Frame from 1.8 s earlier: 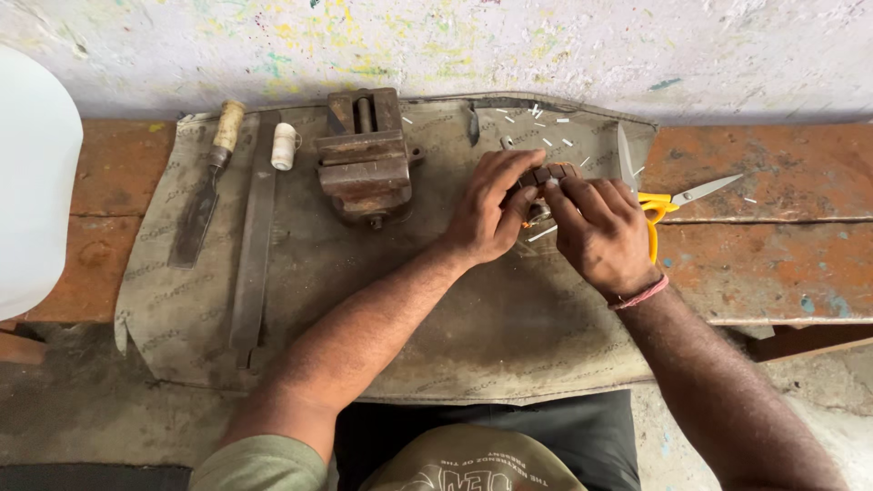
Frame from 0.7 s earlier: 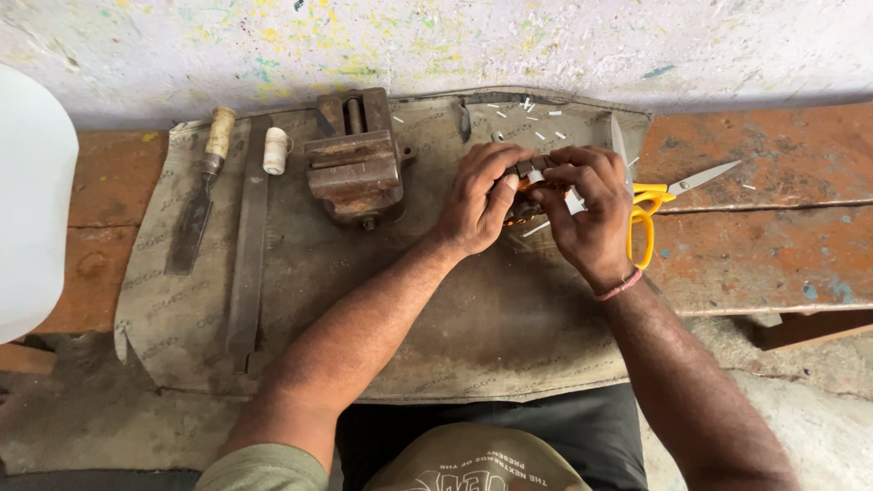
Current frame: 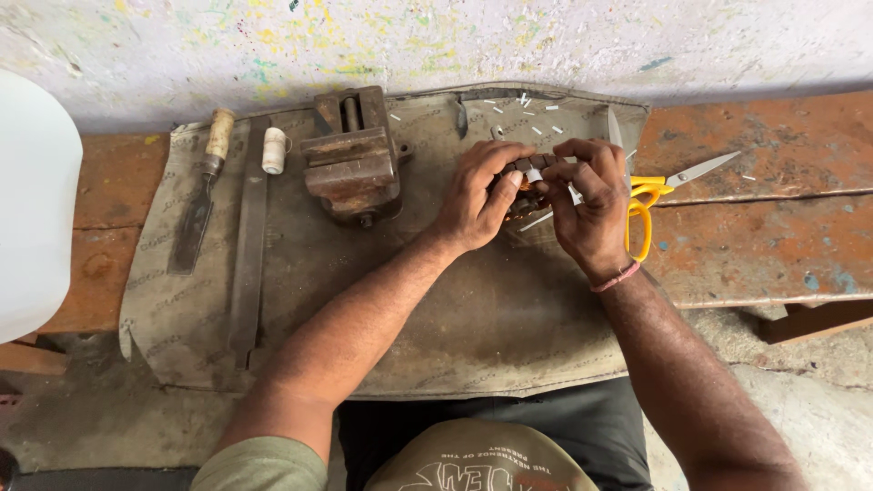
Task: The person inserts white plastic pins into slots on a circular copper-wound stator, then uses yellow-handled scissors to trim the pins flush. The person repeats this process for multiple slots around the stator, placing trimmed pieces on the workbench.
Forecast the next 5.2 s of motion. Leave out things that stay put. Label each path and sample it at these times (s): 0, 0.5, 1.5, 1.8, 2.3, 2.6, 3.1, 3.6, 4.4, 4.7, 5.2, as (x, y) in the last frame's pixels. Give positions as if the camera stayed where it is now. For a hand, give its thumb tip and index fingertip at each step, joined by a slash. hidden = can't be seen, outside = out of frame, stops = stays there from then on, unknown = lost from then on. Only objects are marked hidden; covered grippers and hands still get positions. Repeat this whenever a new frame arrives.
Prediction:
left hand: (519, 174)/(527, 151) (517, 174)/(529, 148) (520, 178)/(529, 153) (518, 177)/(530, 152) (518, 177)/(528, 154) (518, 179)/(528, 155) (520, 182)/(530, 157) (519, 184)/(531, 159) (520, 190)/(534, 167) (523, 195)/(533, 166) (524, 197)/(536, 173)
right hand: (542, 180)/(549, 172) (550, 197)/(533, 175) (533, 181)/(546, 165) (530, 181)/(545, 169) (529, 190)/(546, 172) (530, 181)/(547, 171) (529, 193)/(550, 176) (531, 182)/(550, 173) (538, 183)/(553, 176) (535, 200)/(557, 186) (539, 188)/(554, 185)

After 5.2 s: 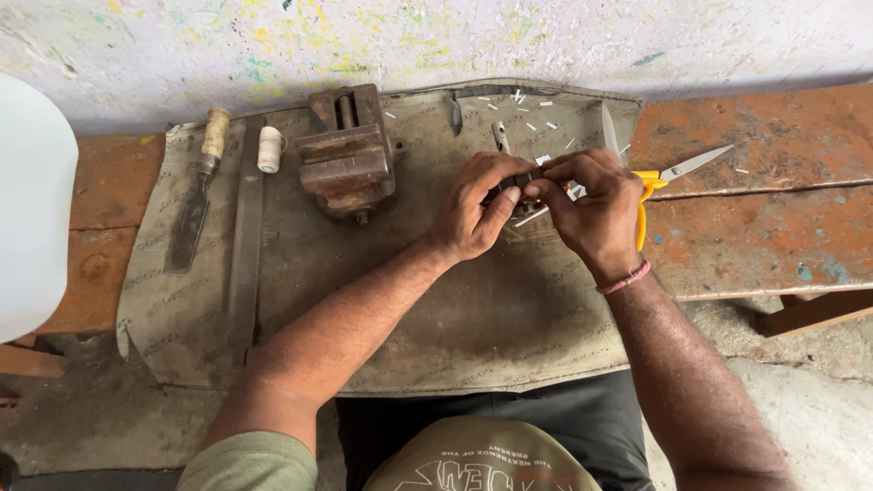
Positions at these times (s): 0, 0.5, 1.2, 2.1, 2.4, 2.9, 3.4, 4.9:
copper-wound stator: (522, 191) (521, 206) (522, 203) (501, 168) (504, 167) (512, 167) (515, 177) (529, 179)
left hand: (517, 191)/(529, 167) (492, 145)/(487, 127) (511, 154)/(515, 152) (469, 125)/(455, 85) (480, 138)/(491, 115) (474, 140)/(495, 120) (496, 153)/(494, 114) (518, 171)/(512, 160)
right hand: (533, 181)/(547, 177) (540, 221)/(561, 204) (545, 219)/(568, 200) (520, 169)/(519, 106) (532, 162)/(557, 112) (549, 166)/(559, 129) (537, 164)/(538, 123) (525, 193)/(539, 130)

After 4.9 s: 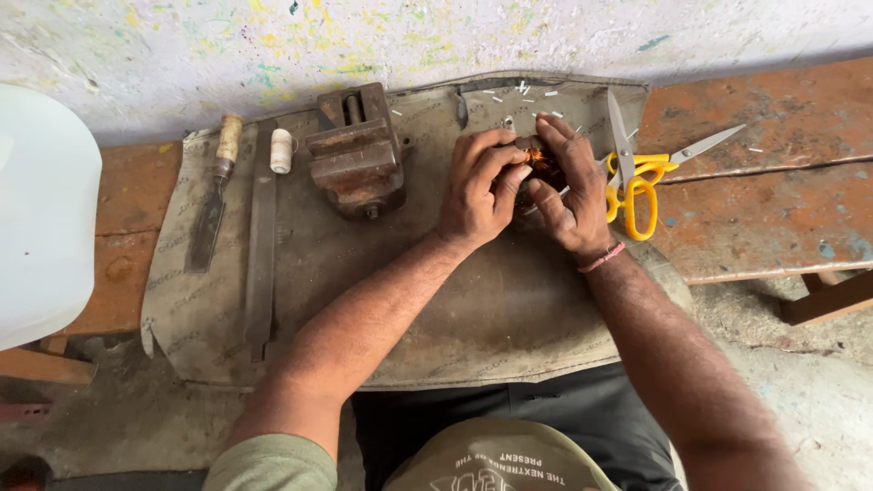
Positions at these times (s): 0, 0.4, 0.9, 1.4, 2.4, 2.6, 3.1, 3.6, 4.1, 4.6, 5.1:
copper-wound stator: (535, 175) (535, 177) (536, 167) (528, 163) (515, 172) stops
large yellow-handled scissors: (628, 170) (628, 170) (628, 170) (628, 170) (684, 170) (682, 175) (685, 179) (682, 179) (685, 179) (718, 168) (657, 190)
wide white insulation strip: (565, 161) (565, 161) (565, 161) (565, 161) (565, 161) (565, 161) hidden hidden hidden (664, 105) (649, 43)
left hand: (523, 167)/(517, 156) (528, 166)/(522, 158) (526, 156)/(526, 128) (514, 133)/(515, 112) (599, 219)/(597, 199) (591, 215)/(594, 200) (583, 215)/(605, 196) (584, 215)/(599, 197) (595, 200)/(599, 186) (655, 62)/(648, 75) outside
right hand: (530, 187)/(542, 125) (540, 163)/(550, 154) (540, 158)/(552, 152) (556, 155)/(568, 132) (686, 186)/(701, 167) (684, 193)/(697, 173) (688, 194)/(701, 176) (687, 197)/(698, 177) (688, 197)/(697, 177) (686, 216)/(725, 160) (642, 272)/(649, 191)

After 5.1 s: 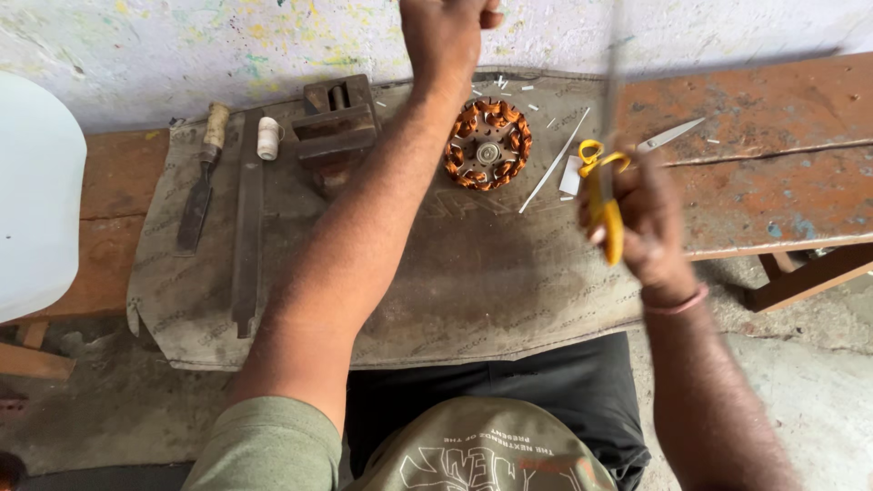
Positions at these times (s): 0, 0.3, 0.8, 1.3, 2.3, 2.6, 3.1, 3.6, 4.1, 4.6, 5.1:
large yellow-handled scissors: (608, 153) (555, 166) (553, 158) (555, 159) (555, 166) (558, 170) (576, 163) (554, 173) (553, 172) (555, 171) (598, 128)
wide white insulation strip: (602, 43) (590, 3) (603, 32) (604, 34) (604, 41) (604, 45) (532, 165) stops
small white insulation piece: hidden hidden hidden hidden hidden hidden (534, 51) (526, 59) (527, 60) (528, 62) (479, 79)
left hand: outside (526, 20)/outside (534, 43)/(538, 29) (533, 47)/(540, 29) (533, 53)/(542, 38) (536, 57)/(544, 43) (525, 54)/(541, 32) (521, 60)/outside (523, 58)/outside (522, 59)/outside (474, 81)/(477, 73)
right hand: (598, 223)/(602, 155) (557, 226)/(557, 159) (548, 219)/(556, 158) (556, 224)/(556, 162) (554, 229)/(557, 170) (557, 234)/(560, 176) (586, 224)/(575, 169) (562, 238)/(559, 181) (558, 235)/(557, 185) (562, 232)/(561, 183) (607, 162)/(615, 154)

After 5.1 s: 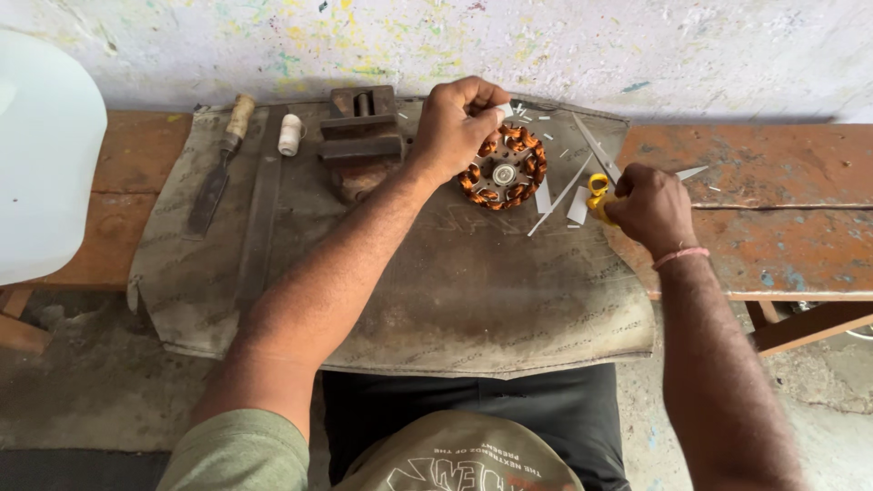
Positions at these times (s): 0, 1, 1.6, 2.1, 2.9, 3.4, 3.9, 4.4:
large yellow-handled scissors: (607, 169) (606, 188) stops
small white insulation piece: (505, 110) (544, 119) (521, 132) (518, 144) hidden hidden hidden (536, 147)
left hand: (500, 112)/(504, 105) (489, 121)/(489, 106) (502, 145)/(500, 134) (509, 155)/(505, 135) (510, 152)/(506, 132) (507, 157)/(513, 133) stops
right hand: (614, 202)/(622, 196) (545, 116)/(545, 117) (530, 140)/(528, 133) (526, 153)/(520, 144) (532, 172)/(530, 150) (530, 170)/(525, 152) (543, 148)/(542, 147) (541, 152)/(540, 148)

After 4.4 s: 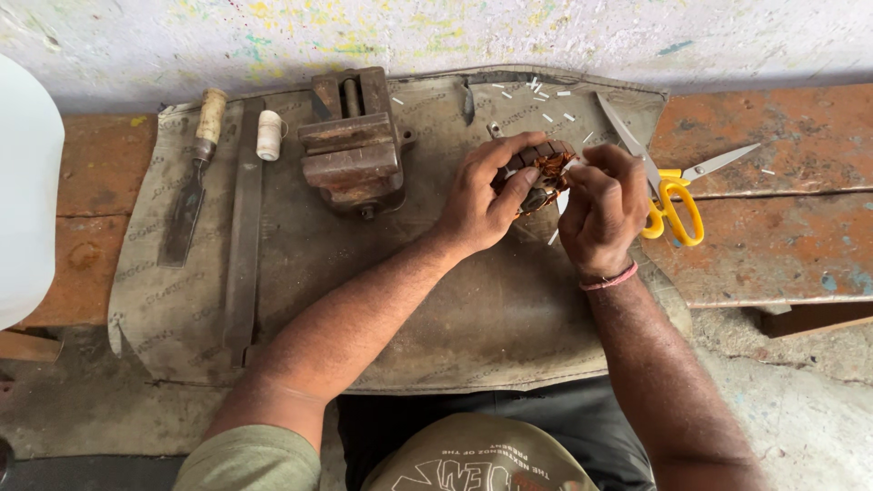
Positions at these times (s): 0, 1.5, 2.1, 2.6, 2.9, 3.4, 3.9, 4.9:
small white insulation piece: (572, 165) (545, 165) (546, 164) (542, 162) (540, 164) (546, 195) (545, 195) (557, 164)
right hand: (578, 170)/(578, 169) (553, 177)/(549, 173) (552, 176)/(547, 169) (549, 176)/(544, 170) (555, 174)/(553, 168) (556, 188)/(552, 165) (559, 189)/(555, 171) (561, 167)/(561, 167)

